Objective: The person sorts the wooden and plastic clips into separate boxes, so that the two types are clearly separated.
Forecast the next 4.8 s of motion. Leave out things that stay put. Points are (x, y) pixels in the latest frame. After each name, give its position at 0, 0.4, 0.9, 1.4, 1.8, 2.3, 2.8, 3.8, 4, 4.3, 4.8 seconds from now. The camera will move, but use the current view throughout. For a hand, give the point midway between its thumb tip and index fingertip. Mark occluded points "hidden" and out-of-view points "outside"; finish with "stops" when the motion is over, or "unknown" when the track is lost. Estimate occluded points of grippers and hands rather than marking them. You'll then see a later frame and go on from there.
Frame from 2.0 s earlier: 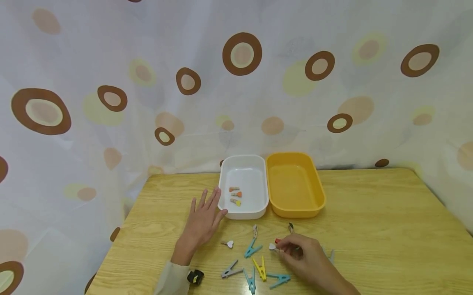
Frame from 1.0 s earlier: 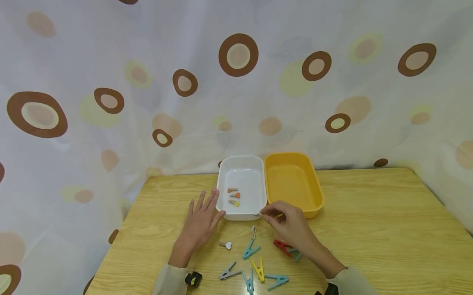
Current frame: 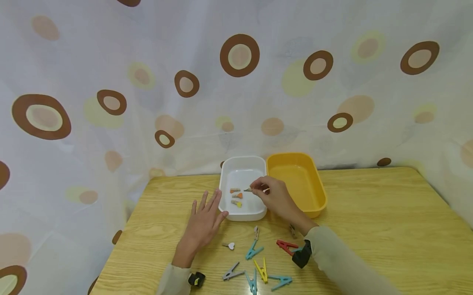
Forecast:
wooden clip with white heart: (249, 190) (242, 182) (240, 180) (237, 181) (235, 180) (235, 185) stops
right hand: (257, 188) (249, 180) (247, 177) (244, 178) (242, 177) (242, 177) (242, 179) (250, 196) (251, 202) (251, 210) (242, 224)

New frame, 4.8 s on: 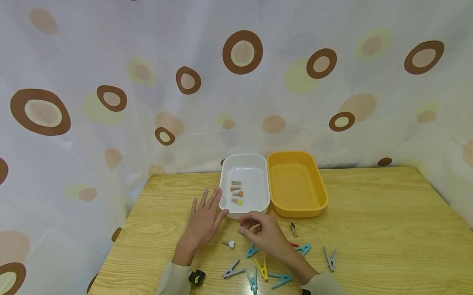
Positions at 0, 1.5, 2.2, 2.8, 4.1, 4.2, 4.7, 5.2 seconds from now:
wooden clip with white heart: (229, 243) (231, 244) (244, 228) (252, 209) (251, 194) (251, 194) (256, 203) (256, 203)
right hand: (243, 222) (238, 241) (251, 226) (260, 209) (257, 193) stops

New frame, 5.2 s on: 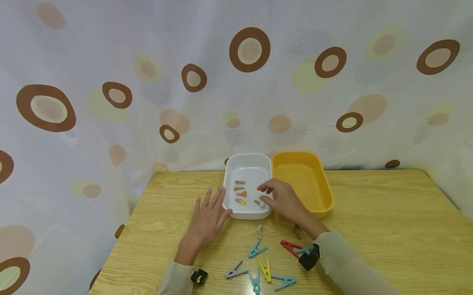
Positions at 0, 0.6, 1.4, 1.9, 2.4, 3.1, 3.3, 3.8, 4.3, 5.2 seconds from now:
wooden clip with dark green decoration: (298, 231) hidden hidden hidden (298, 231) (297, 230) (296, 230) (295, 229) (290, 227) (275, 204)
right hand: (264, 192) (274, 200) (289, 218) (297, 224) (300, 227) (301, 229) (300, 230) (300, 228) (296, 226) (283, 205)

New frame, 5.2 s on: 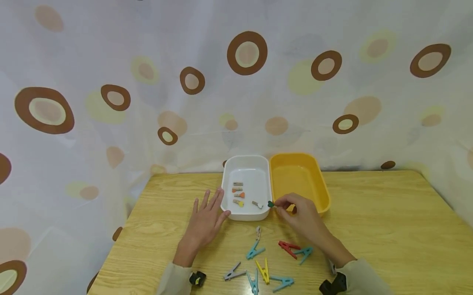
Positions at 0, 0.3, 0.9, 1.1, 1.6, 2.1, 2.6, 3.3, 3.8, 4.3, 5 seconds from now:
wooden clip with dark green decoration: (273, 205) (270, 198) (260, 188) (258, 186) (257, 184) (257, 185) (258, 195) stops
right hand: (280, 206) (277, 198) (267, 188) (264, 186) (262, 185) (263, 184) (264, 184) (269, 193) (274, 205) (274, 216) (267, 228)

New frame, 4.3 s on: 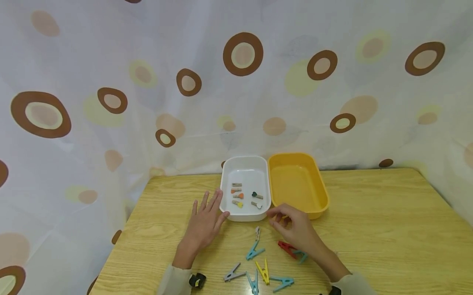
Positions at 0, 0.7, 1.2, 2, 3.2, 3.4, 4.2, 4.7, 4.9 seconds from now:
wooden clip with pale decoration: (258, 233) (258, 233) (258, 233) (257, 241) (263, 226) (264, 219) (264, 196) (261, 187) (259, 185)
right hand: (273, 216) (266, 228) (261, 230) (264, 235) (271, 223) (272, 217) (272, 193) (268, 185) (266, 183)

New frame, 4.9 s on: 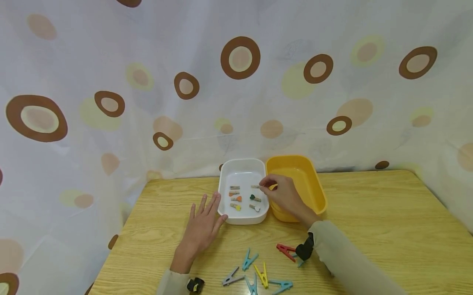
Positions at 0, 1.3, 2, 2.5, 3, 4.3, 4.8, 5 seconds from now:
right hand: (264, 185) (261, 179) (266, 182) (282, 188) (304, 196) (320, 199) unknown

